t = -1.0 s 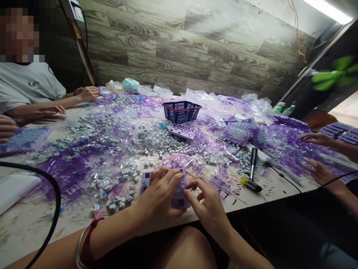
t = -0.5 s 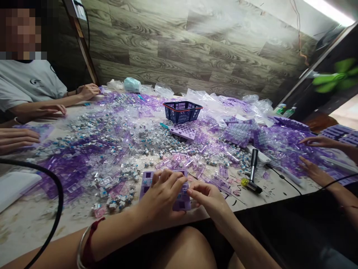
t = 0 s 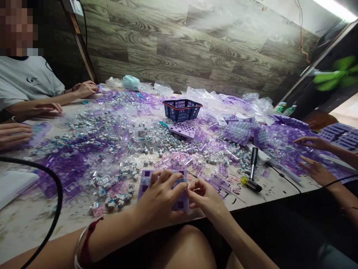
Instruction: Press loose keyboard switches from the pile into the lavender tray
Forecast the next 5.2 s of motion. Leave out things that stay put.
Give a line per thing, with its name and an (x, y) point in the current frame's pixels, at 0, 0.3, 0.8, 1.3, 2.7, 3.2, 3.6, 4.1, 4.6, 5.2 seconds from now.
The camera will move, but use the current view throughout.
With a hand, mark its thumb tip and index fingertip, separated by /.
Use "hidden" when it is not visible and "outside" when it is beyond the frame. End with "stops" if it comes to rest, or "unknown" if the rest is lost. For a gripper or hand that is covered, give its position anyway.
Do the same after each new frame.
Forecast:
lavender keyboard tray: (163, 191) (165, 192) (166, 192) (170, 194) (170, 193) (166, 200) stops
left hand: (186, 205)/(188, 187) (186, 207)/(190, 188) (191, 211)/(190, 187) (185, 203)/(188, 169) (185, 184)/(178, 176) (179, 211)/(183, 176) (176, 186)/(175, 176) (149, 163)/(151, 164) (156, 217)/(162, 222) (163, 212)/(168, 209)
right hand: (183, 190)/(190, 191) (181, 190)/(175, 191) (180, 190)/(175, 191) (178, 202)/(178, 205) (186, 191)/(182, 194) (211, 183)/(210, 178) (218, 169)/(212, 164) (209, 175)/(203, 170) (212, 183)/(205, 179) (217, 184)/(207, 179)

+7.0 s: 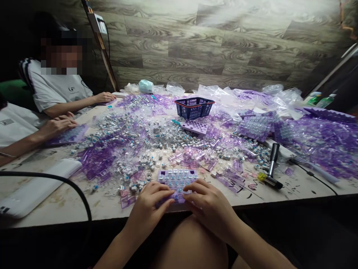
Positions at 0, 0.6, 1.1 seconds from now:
left hand: (172, 197)/(176, 192) (172, 196)/(176, 203) (171, 197)/(173, 205)
right hand: (186, 199)/(183, 202) (187, 197)/(188, 211) (185, 200)/(180, 209)

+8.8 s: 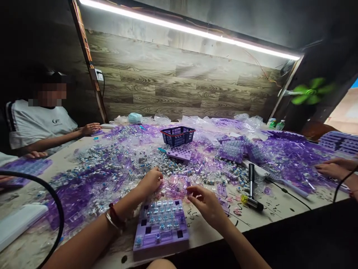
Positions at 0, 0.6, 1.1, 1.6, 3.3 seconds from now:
left hand: (159, 180)/(162, 181) (177, 199)/(182, 201) (179, 196)/(186, 196) (179, 199)/(187, 198) unknown

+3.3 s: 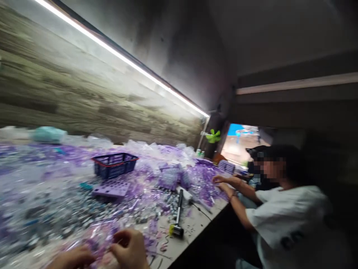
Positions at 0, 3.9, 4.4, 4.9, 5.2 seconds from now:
translucent purple keycap: hidden hidden hidden outside (95, 260)

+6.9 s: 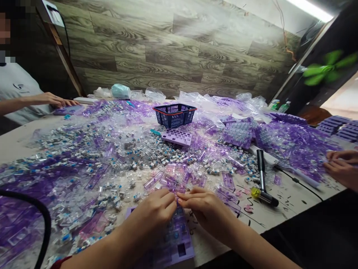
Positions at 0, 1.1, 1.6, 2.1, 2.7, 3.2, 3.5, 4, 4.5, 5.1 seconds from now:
left hand: (177, 207)/(178, 210) (155, 198)/(168, 202) (145, 192)/(158, 187) (116, 170)/(127, 162) (82, 173)/(93, 165) (101, 182)/(106, 179) (56, 172)/(75, 159) (64, 181)/(80, 168) (81, 168)/(92, 161) (107, 184)/(114, 176)
right hand: (185, 202)/(175, 211) (181, 193)/(175, 190) (188, 192)/(184, 191) (184, 192)/(175, 190) (163, 186)/(156, 183) (165, 188)/(160, 186) (167, 192)/(161, 191) (175, 188)/(170, 186) (177, 185)/(171, 180) (150, 199)/(141, 196)

